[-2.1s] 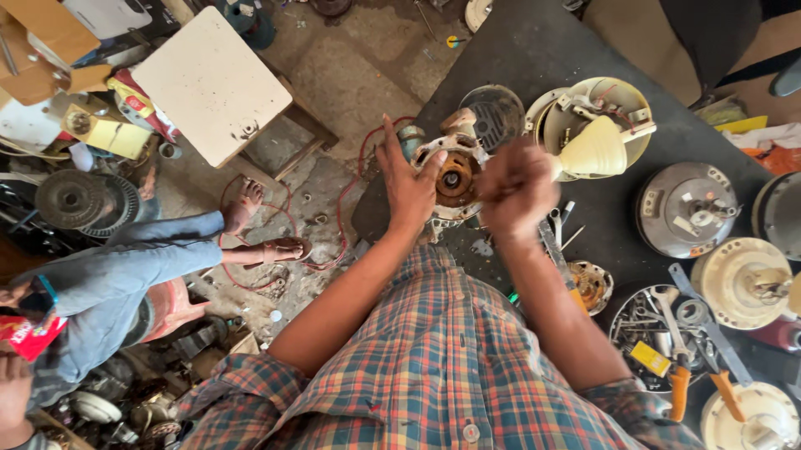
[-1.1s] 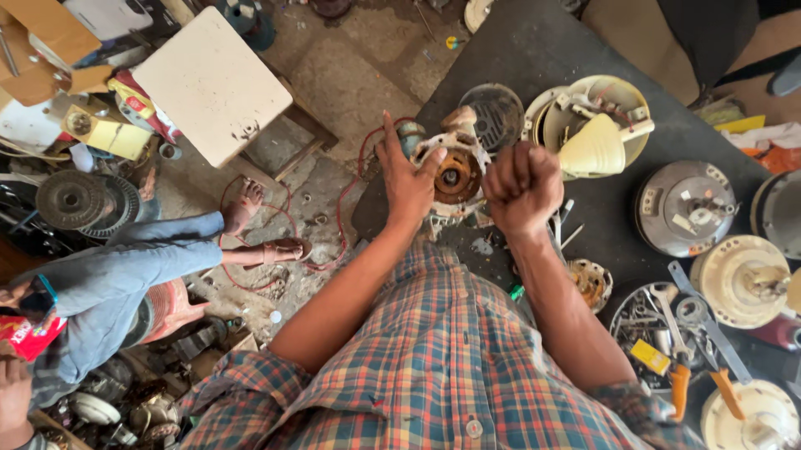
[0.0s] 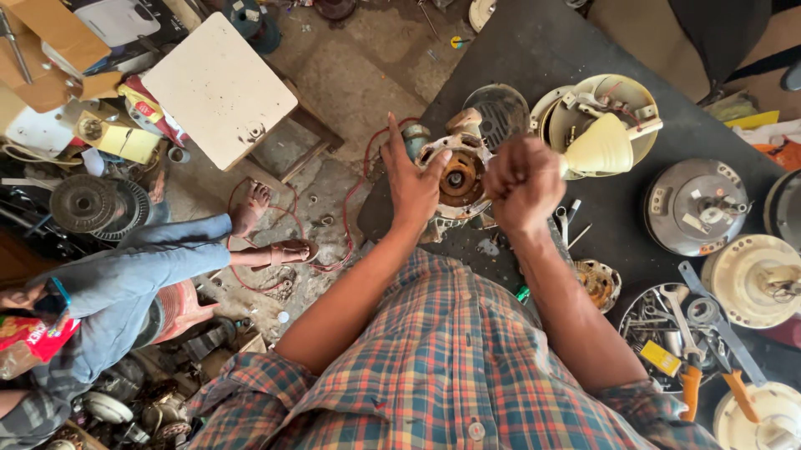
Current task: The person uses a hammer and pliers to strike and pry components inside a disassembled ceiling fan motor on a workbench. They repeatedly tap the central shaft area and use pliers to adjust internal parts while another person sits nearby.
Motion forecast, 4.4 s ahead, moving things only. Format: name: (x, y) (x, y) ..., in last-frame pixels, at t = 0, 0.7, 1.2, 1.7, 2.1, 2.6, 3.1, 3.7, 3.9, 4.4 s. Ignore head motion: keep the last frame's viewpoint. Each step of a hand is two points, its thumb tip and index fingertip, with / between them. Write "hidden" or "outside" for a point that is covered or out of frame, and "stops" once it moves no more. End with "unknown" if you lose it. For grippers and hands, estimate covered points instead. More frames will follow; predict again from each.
yellow-handled screwdriver: hidden hidden (498, 194) (505, 186) (507, 177) (504, 181) (500, 186) (498, 186) (504, 177) (504, 176)
left hand: (448, 152)/(387, 114) (448, 149)/(387, 112) (447, 149)/(386, 113) (445, 150)/(384, 112) (446, 150)/(386, 111) (457, 153)/(406, 99) (456, 155)/(412, 94) stops
right hand: (554, 142)/(532, 175) (561, 135)/(542, 172) (562, 142)/(541, 177) (555, 144)/(530, 178) (579, 111)/(561, 144) (551, 118)/(541, 154) (548, 124)/(538, 158) (540, 117)/(532, 153) (540, 120)/(533, 154) (534, 113)/(529, 148)

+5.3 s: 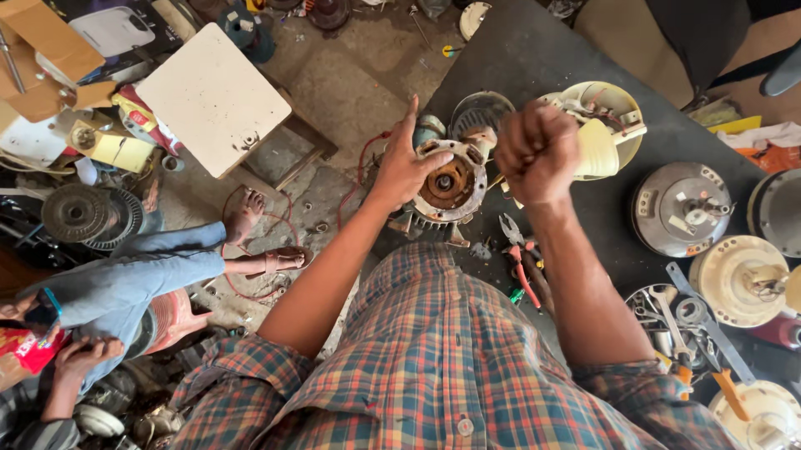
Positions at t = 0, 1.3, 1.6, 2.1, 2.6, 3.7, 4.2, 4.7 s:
left hand: (451, 157)/(411, 96) (455, 158)/(417, 94) (455, 157)/(418, 92) (457, 158)/(418, 92) (455, 159)/(417, 90) (461, 158)/(426, 93) (462, 160)/(430, 94) (458, 165)/(436, 99)
right hand: (541, 125)/(525, 162) (534, 123)/(511, 161) (549, 126)/(526, 157) (553, 137)/(523, 161) (543, 131)/(521, 167) (473, 246)/(460, 212) (472, 258)/(459, 218) (472, 219)/(490, 191)

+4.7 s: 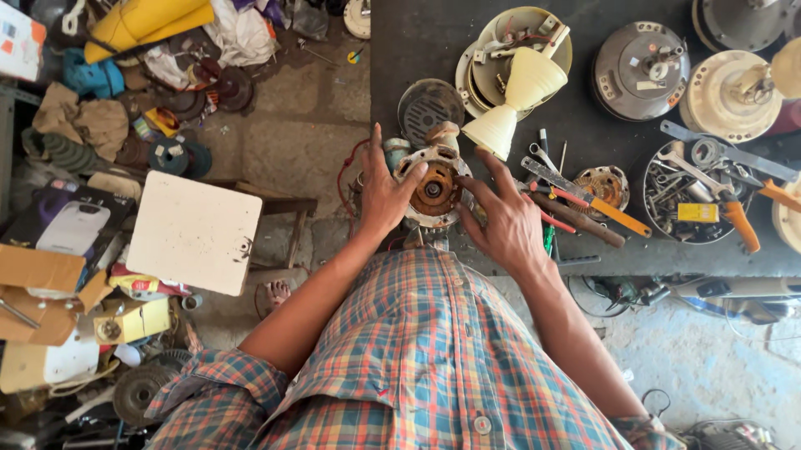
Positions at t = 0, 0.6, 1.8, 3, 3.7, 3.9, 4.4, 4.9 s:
round motor housing with rusty interior: (433, 190) (431, 191) (429, 199) (431, 210) stops
left hand: (425, 168)/(373, 126) (423, 169)/(379, 131) (407, 187)/(373, 137) (429, 171)/(426, 124) stops
right hand: (462, 208)/(463, 176) (458, 182)/(467, 182) (500, 214)/(513, 205) (490, 208)/(477, 180) (494, 196)/(470, 176) (495, 199)/(467, 177) (476, 202)/(466, 180) (476, 202)/(463, 180)

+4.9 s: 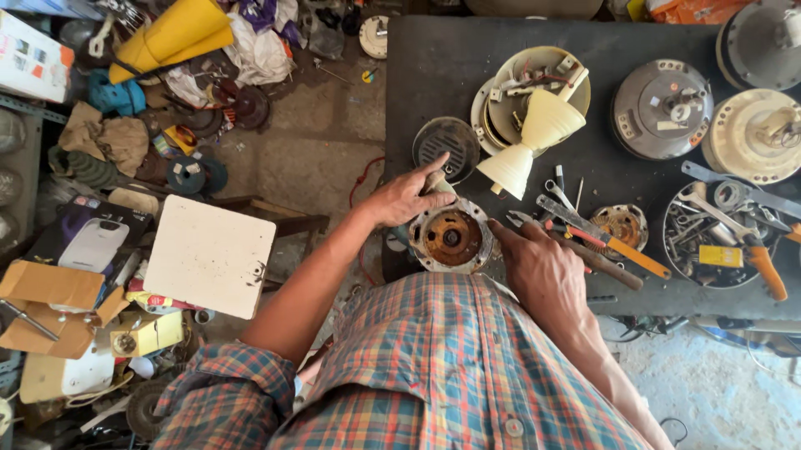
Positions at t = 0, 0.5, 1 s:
yellow-handled screwdriver: hidden (525, 201) (492, 162)
left hand: (450, 196)/(444, 147) (455, 185)/(454, 146) (471, 186)/(466, 157)
right hand: (499, 233)/(486, 210) (519, 204)/(533, 173) (502, 132)/(474, 137)

